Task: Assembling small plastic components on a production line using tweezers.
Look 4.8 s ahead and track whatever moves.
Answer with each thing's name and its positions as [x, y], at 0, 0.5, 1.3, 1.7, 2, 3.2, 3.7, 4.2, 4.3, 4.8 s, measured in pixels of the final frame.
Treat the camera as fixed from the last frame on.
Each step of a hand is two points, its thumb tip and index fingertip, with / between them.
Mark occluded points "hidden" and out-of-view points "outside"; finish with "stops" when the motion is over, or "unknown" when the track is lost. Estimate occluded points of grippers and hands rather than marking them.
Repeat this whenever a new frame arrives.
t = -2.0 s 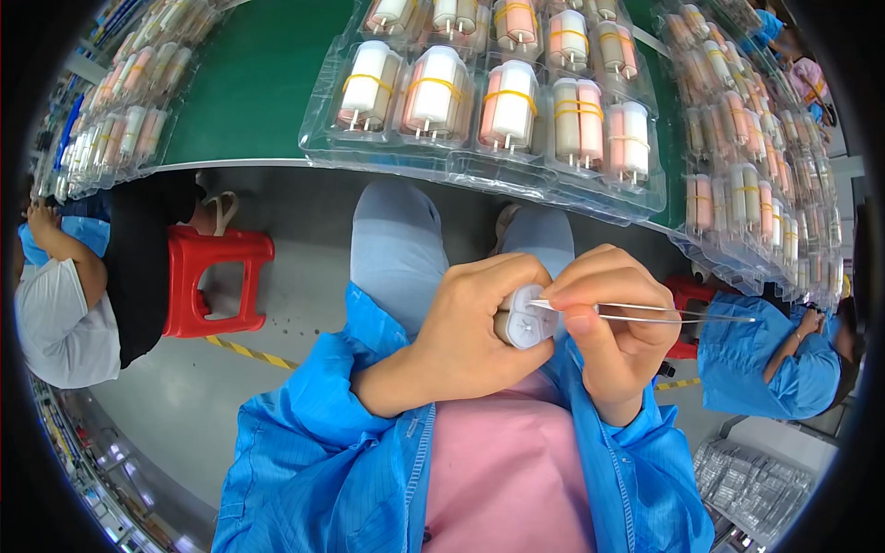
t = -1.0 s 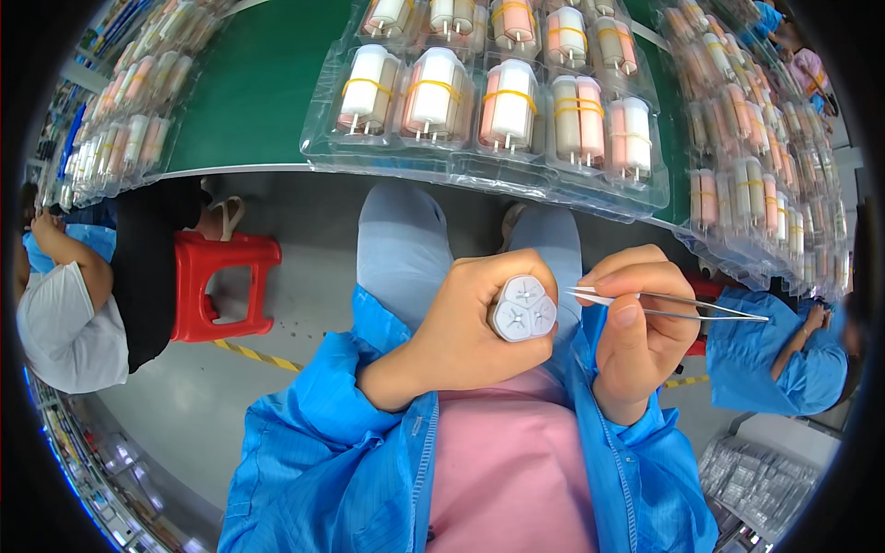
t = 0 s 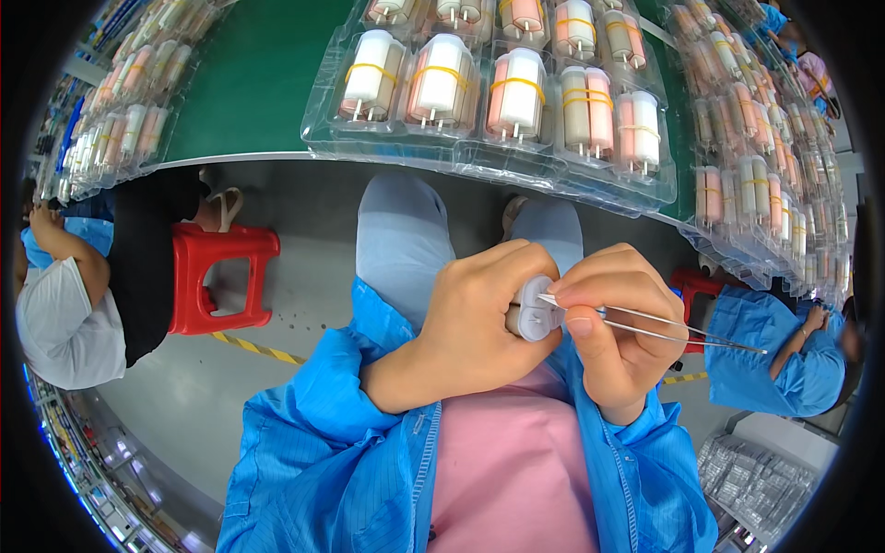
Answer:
rubber-banded bundle of three plastic tubes: [532, 308] [534, 311] [540, 281] [539, 285] [533, 294] stops
metal tweezers with white tips: [650, 325] [655, 330] [668, 284] [657, 307] [645, 323] [642, 317] stops
left hand: [563, 316]/[545, 295] [550, 311]/[542, 291] [567, 321]/[571, 263] [569, 297]/[558, 253] [563, 310]/[549, 268] [560, 303]/[550, 273] [558, 300]/[548, 273] unknown
right hand: [553, 313]/[565, 294] [553, 315]/[566, 296] [625, 287]/[618, 243] [587, 308]/[588, 280] [557, 324]/[565, 298] [560, 316]/[568, 294] stops

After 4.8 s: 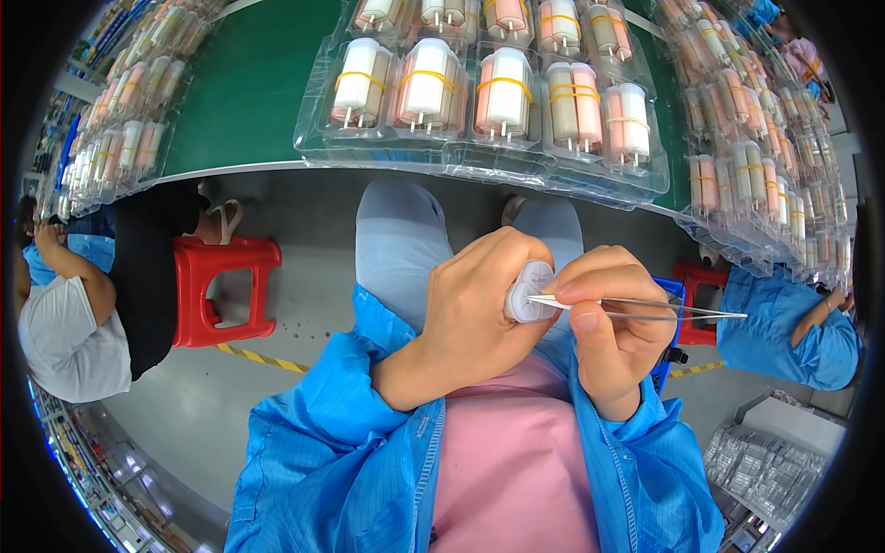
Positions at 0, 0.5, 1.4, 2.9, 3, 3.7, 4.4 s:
rubber-banded bundle of three plastic tubes: [528, 293] [525, 294] [523, 291] [523, 304] [522, 304] [522, 297] [537, 275]
metal tweezers with white tips: [637, 307] [636, 315] [657, 301] [644, 310] [644, 312] [662, 293] [662, 276]
left hand: [554, 299]/[542, 273] [547, 297]/[539, 273] [545, 287]/[531, 270] [543, 298]/[539, 272] [542, 298]/[538, 273] [544, 300]/[535, 277] [563, 306]/[542, 243]
right hand: [562, 310]/[564, 289] [547, 311]/[554, 296] [587, 308]/[587, 287] [548, 302]/[556, 286] [545, 302]/[552, 288] [593, 303]/[596, 275] [607, 281]/[602, 247]

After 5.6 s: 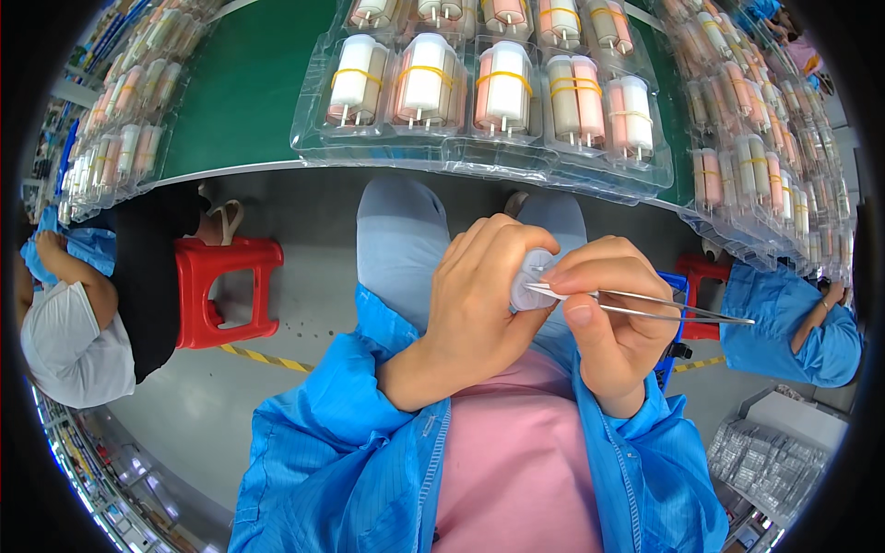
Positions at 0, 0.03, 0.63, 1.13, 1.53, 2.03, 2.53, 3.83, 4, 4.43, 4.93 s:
metal tweezers with white tips: [640, 304] [640, 304] [638, 298] [641, 297] [635, 319] [660, 287] [649, 288] [653, 301] [653, 303] [689, 282] [676, 284]
left hand: [552, 284]/[547, 245] [552, 284]/[547, 246] [548, 282]/[545, 246] [543, 283]/[544, 248] [541, 286]/[539, 249] [550, 287]/[543, 253] [556, 297]/[548, 255] [542, 293]/[545, 261] [537, 282]/[540, 255] [573, 304]/[552, 266] [581, 318]/[557, 265]
right hand: [551, 302]/[562, 279] [551, 303]/[562, 279] [552, 299]/[557, 279] [553, 296]/[562, 279] [532, 303]/[546, 288] [575, 294]/[585, 267] [567, 291]/[572, 263] [552, 291]/[562, 276] [552, 287]/[563, 272] [634, 283]/[636, 242] [636, 286]/[627, 238]

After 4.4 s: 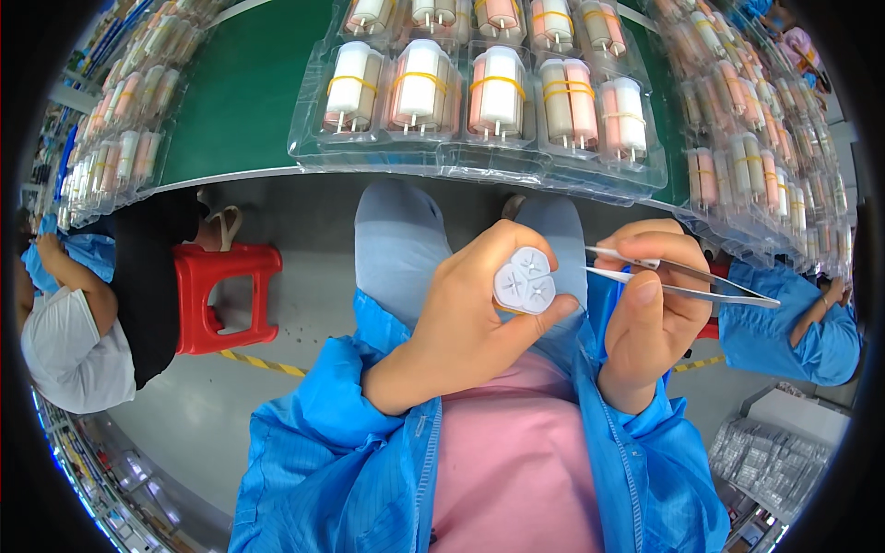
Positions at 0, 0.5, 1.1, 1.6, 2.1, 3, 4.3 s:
rubber-banded bundle of three plastic tubes: [524, 282] [531, 289] [540, 296] [532, 292] [529, 290] [535, 269] [537, 281]
metal tweezers with white tips: [682, 281] [669, 283] [650, 309] [654, 329] [668, 310] [658, 283] [644, 289]
left hand: [568, 306]/[547, 268] [576, 319]/[551, 267] [575, 314]/[546, 264] [571, 308]/[542, 264] [568, 306]/[541, 260] [564, 299]/[547, 218] [543, 297]/[545, 244]
right hand: [627, 283]/[629, 243] [629, 286]/[620, 239] [597, 319]/[591, 256] [604, 349]/[601, 278] [634, 321]/[622, 262] [603, 293]/[596, 247] [570, 292]/[574, 268]

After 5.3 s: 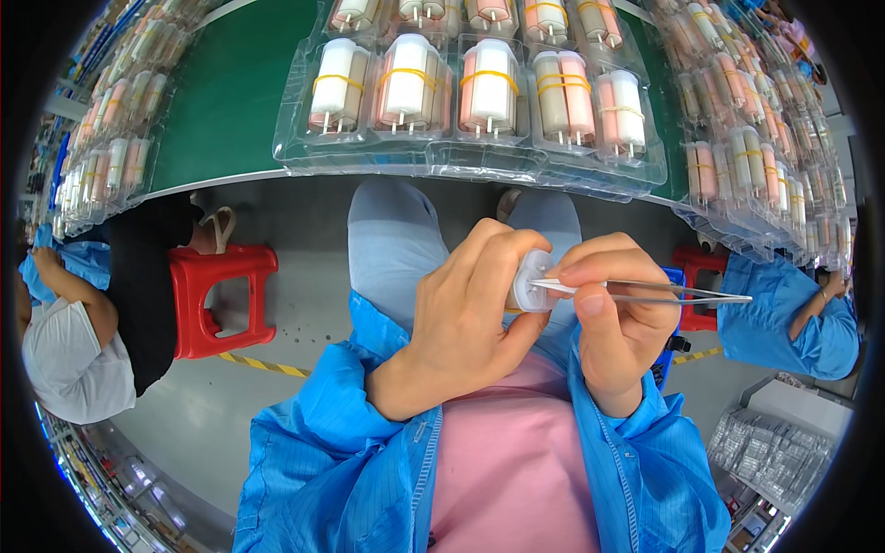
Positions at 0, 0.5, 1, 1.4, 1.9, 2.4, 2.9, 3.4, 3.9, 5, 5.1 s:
rubber-banded bundle of three plastic tubes: [531, 283] [531, 287] [530, 287] [527, 286] [528, 285] [529, 287] [534, 297] [535, 301] [531, 294] [525, 301] [527, 301]
metal tweezers with white tips: [643, 292] [641, 290] [641, 289] [643, 303] [645, 308] [667, 302] [664, 308] [651, 321] [656, 302] [655, 313] [654, 316]
left hand: [536, 295]/[543, 246] [538, 295]/[542, 249] [538, 300]/[541, 252] [534, 292]/[536, 250] [519, 292]/[532, 252] [529, 289]/[534, 249] [549, 315]/[551, 263] [556, 327]/[558, 276] [565, 311]/[555, 260] [543, 290]/[539, 258] [540, 290]/[542, 254]
right hand: [567, 293]/[568, 272] [570, 292]/[569, 278] [571, 292]/[569, 279] [548, 297]/[554, 281] [539, 299]/[547, 288] [613, 304]/[610, 262] [603, 307]/[596, 263] [563, 323]/[574, 296] [581, 305]/[583, 274] [573, 313]/[580, 284] [572, 313]/[579, 284]

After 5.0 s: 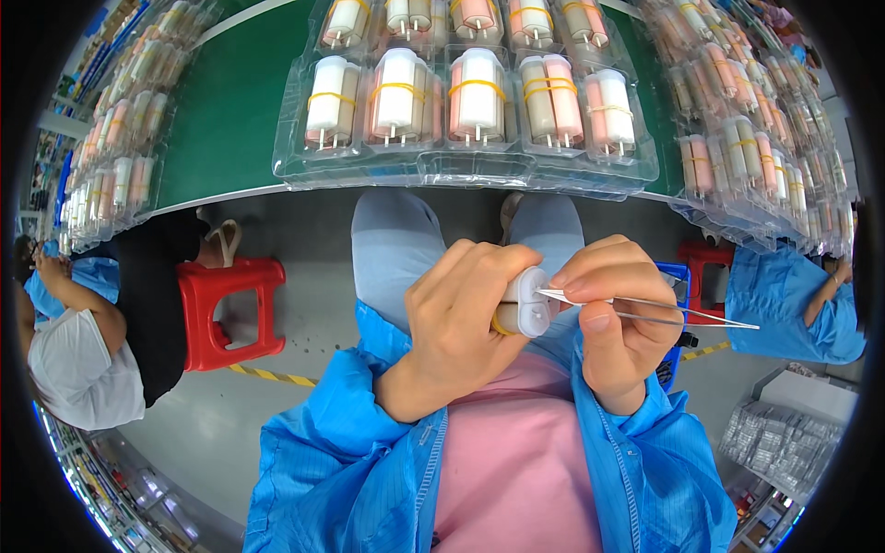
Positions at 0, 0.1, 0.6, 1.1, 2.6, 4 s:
rubber-banded bundle of three plastic tubes: [521, 303] [524, 303] [533, 304] [508, 281] outside hidden
metal tweezers with white tips: [649, 310] [648, 312] [654, 320] [685, 289] [675, 179] [670, 197]
left hand: [540, 291]/[533, 261] [537, 292]/[535, 256] [520, 292]/[528, 249] [551, 308]/[534, 257] outside outside
right hand: [566, 313]/[572, 284] [565, 313]/[571, 284] [559, 312]/[570, 289] [615, 293]/[616, 264] [646, 150]/[649, 134] [639, 165]/[643, 155]

